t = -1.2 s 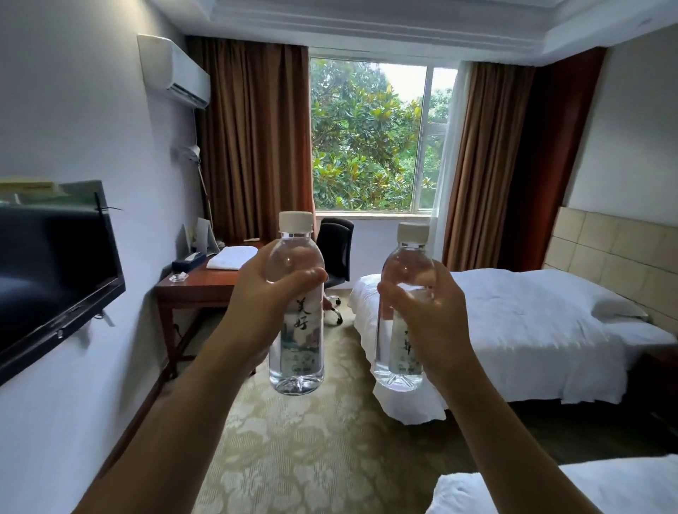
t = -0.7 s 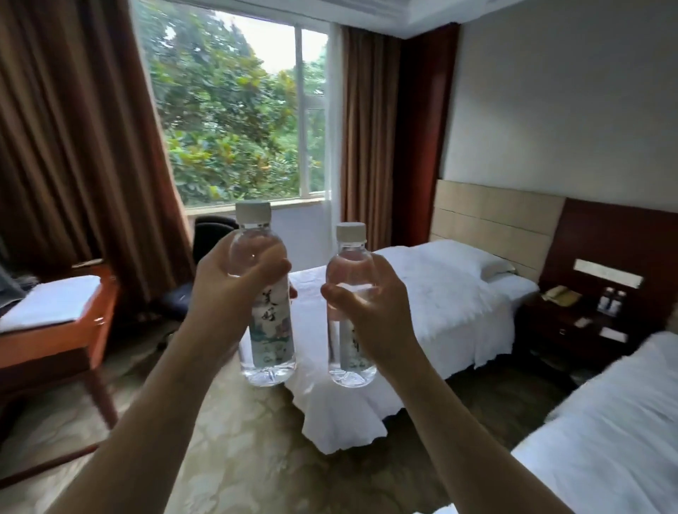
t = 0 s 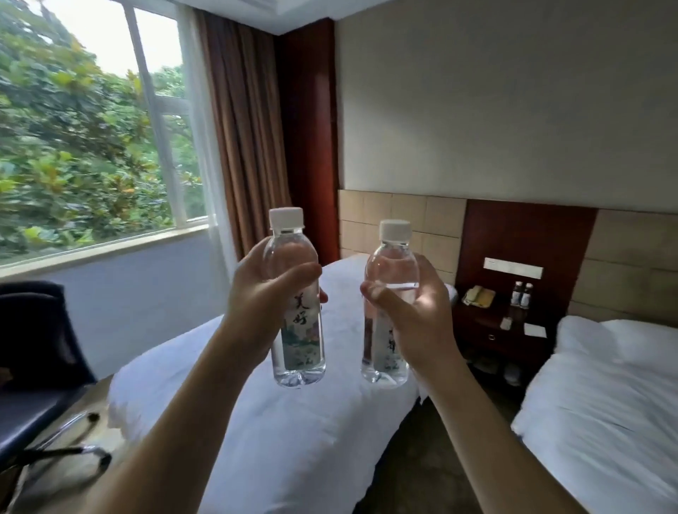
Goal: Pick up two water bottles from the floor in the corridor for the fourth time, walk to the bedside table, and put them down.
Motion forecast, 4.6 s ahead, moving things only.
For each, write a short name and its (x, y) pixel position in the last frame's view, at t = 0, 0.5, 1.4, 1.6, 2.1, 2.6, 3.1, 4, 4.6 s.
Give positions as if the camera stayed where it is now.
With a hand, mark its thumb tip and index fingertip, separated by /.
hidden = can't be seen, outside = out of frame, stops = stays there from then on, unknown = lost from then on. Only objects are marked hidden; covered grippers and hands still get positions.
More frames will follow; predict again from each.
clear water bottle with white cap: (293, 300) (403, 227) (489, 201) (494, 202) (517, 216) (518, 271) (509, 300) (503, 294) (505, 292)
clear water bottle with white cap: (389, 306) (452, 243) (523, 213) (528, 212) (544, 223) (537, 278) (529, 304) (536, 301) (536, 300)
left hand: (318, 273)/(309, 256) (420, 216)/(418, 209) (497, 195)/(495, 194) (501, 195)/(500, 196) (523, 215)/(522, 210) (524, 271)/(523, 266) (514, 299)/(513, 294) (505, 303)/(501, 296) (507, 302)/(501, 295)
right hand: (363, 284)/(379, 258) (441, 232)/(452, 220) (515, 207)/(525, 200) (522, 209)/(530, 202) (538, 220)/(547, 217) (532, 277)/(538, 270) (524, 303)/(531, 296) (527, 309)/(533, 301) (528, 308)/(534, 301)

